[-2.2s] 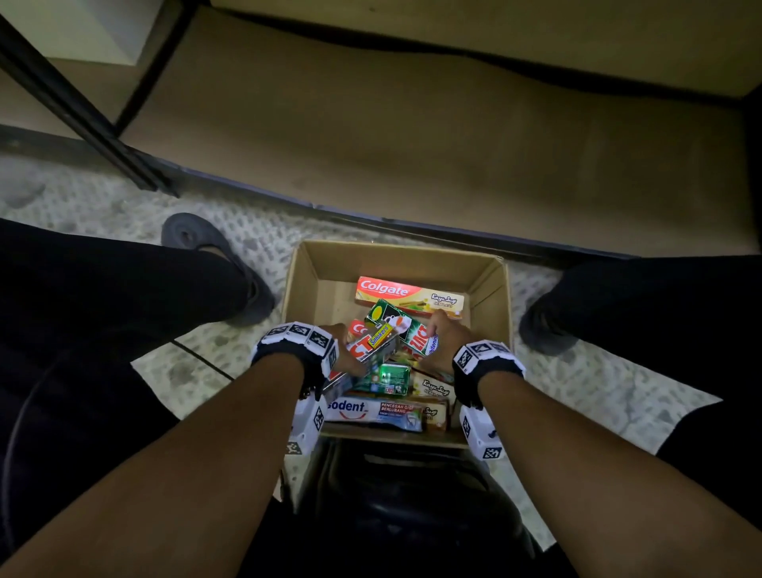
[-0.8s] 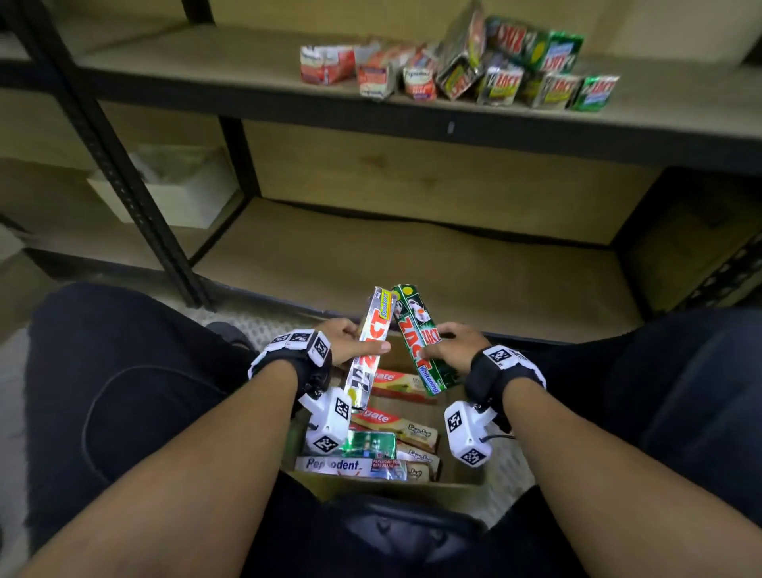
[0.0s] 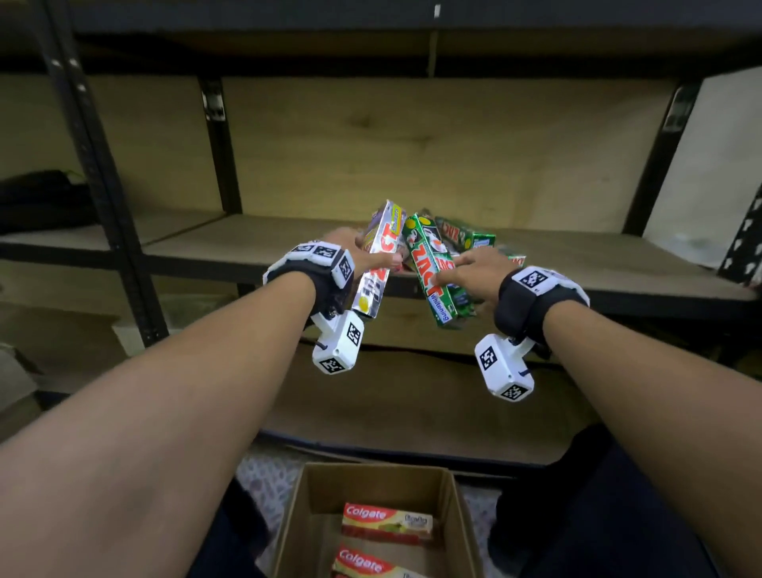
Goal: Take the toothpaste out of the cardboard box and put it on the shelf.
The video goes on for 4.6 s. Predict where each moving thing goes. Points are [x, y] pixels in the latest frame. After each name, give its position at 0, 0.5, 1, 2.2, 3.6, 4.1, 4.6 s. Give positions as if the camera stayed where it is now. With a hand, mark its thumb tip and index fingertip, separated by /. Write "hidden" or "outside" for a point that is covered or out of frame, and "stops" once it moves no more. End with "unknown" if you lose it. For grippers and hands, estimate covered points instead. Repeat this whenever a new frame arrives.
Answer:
white and silver Zact toothpaste box: [380, 257] [365, 210] [365, 221] [356, 233] stops
green Zact toothpaste box: [433, 267] [413, 228] [399, 241] [395, 234] stops
red and cream Colgate toothpaste box: [384, 574] [384, 574] [384, 574] [384, 574] [384, 574] [384, 574] [382, 557]
left hand: [404, 258]/[372, 261] [388, 210]/[366, 195] [375, 223]/[357, 232] [357, 252]/[352, 260] unknown
right hand: [426, 280]/[450, 283] [403, 212]/[413, 206] [381, 220]/[393, 224] [416, 268]/[408, 274] [409, 547]/[408, 550] outside/[405, 568] outside/[405, 557]

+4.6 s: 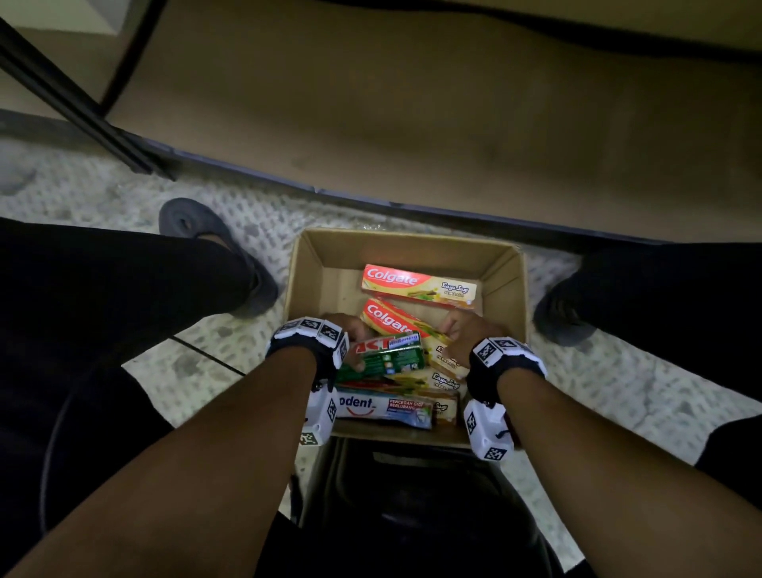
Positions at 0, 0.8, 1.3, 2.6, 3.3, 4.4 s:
green Zact toothpaste box: [381, 359] [383, 314] [391, 323] [492, 141] hidden hidden
red and cream Colgate toothpaste box: [411, 333] [442, 321] [441, 319] [597, 185] hidden hidden
left hand: [363, 358]/[363, 346] [394, 330]/[377, 325] [397, 320]/[389, 322] [520, 107]/[447, 109] unknown
right hand: [443, 356]/[438, 335] [441, 346]/[451, 332] [426, 334]/[450, 312] [550, 208]/[587, 176] unknown

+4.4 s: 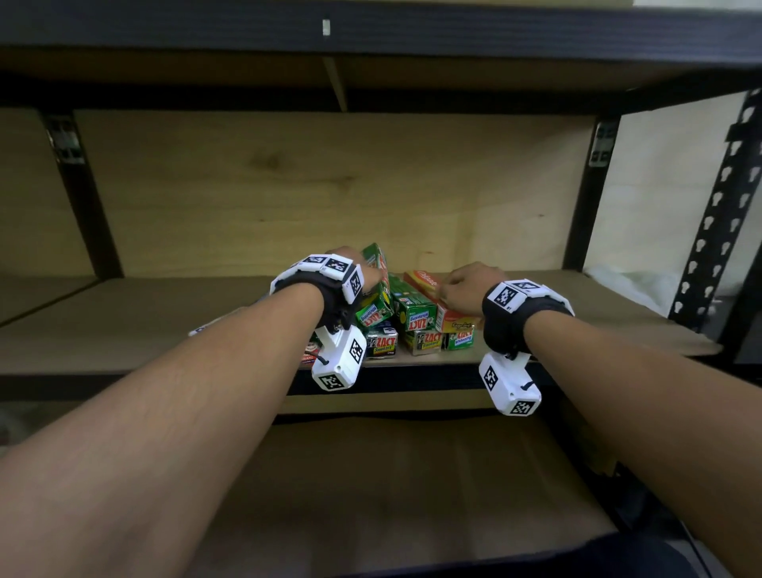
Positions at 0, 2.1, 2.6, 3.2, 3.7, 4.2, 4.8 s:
right hand: [439, 288]/[441, 295] outside outside outside outside outside outside

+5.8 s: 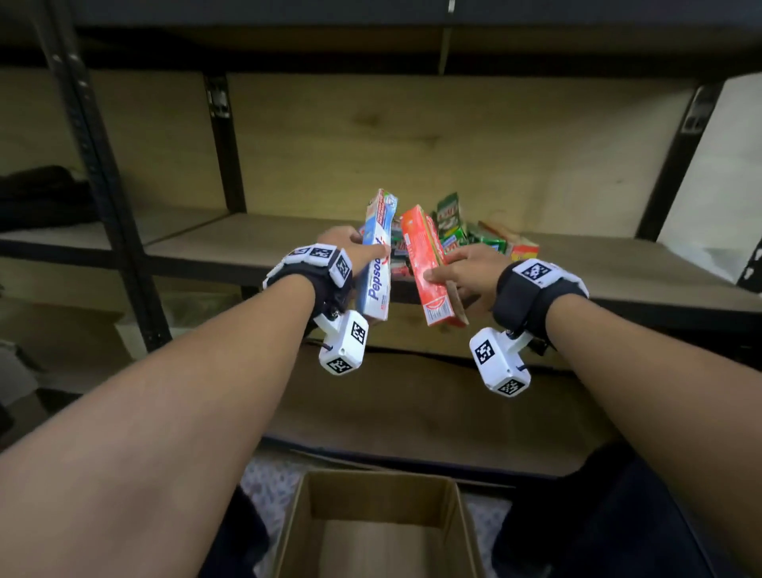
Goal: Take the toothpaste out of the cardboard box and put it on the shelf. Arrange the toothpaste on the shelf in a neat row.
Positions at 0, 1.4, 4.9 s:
white and blue Pepsodent toothpaste box: [377, 254] [382, 224] hidden
red and cream Colgate toothpaste box: [431, 265] [418, 225] hidden
left hand: [390, 247]/[371, 250] [388, 213]/[378, 213] unknown
right hand: [417, 277]/[432, 280] [406, 200]/[419, 214] outside

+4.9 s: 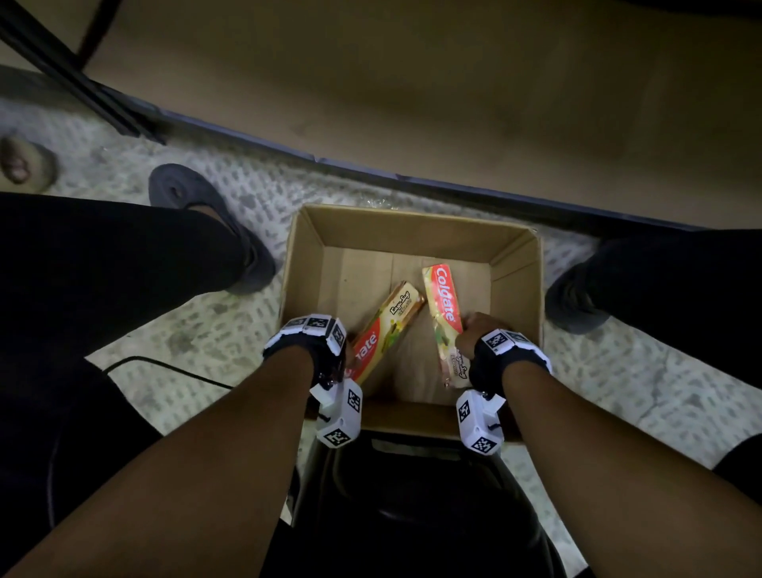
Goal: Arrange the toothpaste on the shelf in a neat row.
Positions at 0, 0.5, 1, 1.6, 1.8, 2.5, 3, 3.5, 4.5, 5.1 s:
red and cream Colgate toothpaste box: [446, 324] [446, 323] [447, 326] [452, 309] [463, 308] outside hidden hidden hidden hidden
red and cream Colgate toothpaste box: hidden [380, 319] [386, 319] [405, 307] [409, 299] outside hidden hidden hidden hidden
right hand: [448, 337]/[455, 328] [434, 338]/[461, 312] [432, 341]/[458, 315] [422, 327]/[448, 299] [442, 320]/[461, 318] outside unknown

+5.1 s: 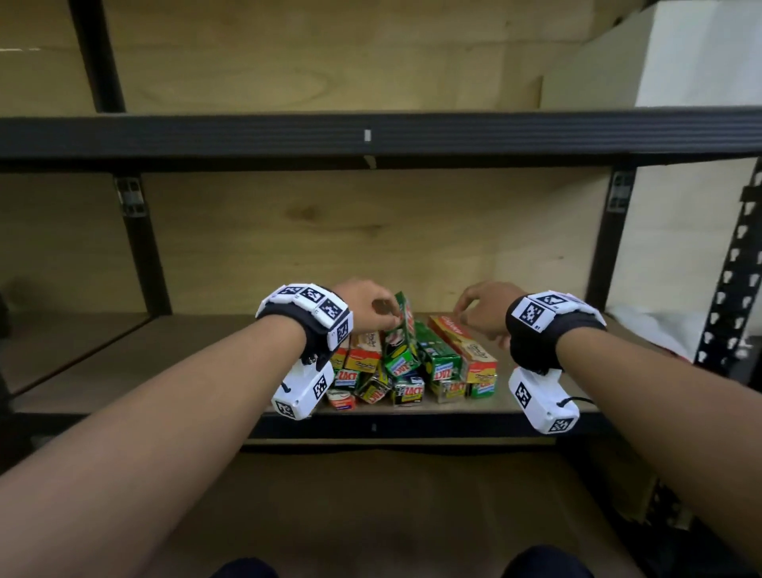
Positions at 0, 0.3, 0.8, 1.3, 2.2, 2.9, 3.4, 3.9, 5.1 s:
red and cream Colgate toothpaste box: [462, 346] [462, 346] [463, 348] [476, 348] [518, 340] [519, 351] stops
red and cream Colgate toothpaste box: hidden hidden hidden hidden hidden [336, 332] [336, 332] [330, 326] [476, 307]
left hand: [400, 318]/[399, 315] [428, 345]/[423, 330] [423, 333]/[408, 316] [430, 339]/[411, 328] [427, 336]/[418, 312] [365, 310]/[357, 293] [297, 336]/[285, 325] [274, 348]/[265, 341] [429, 299]/[425, 275]
right hand: [466, 312]/[458, 316] [483, 342]/[484, 343] [452, 342]/[470, 342] [470, 350]/[485, 357] [551, 368]/[556, 354] [518, 340]/[511, 329] [355, 309]/[365, 307] [312, 318]/[342, 323] [498, 306]/[485, 291]

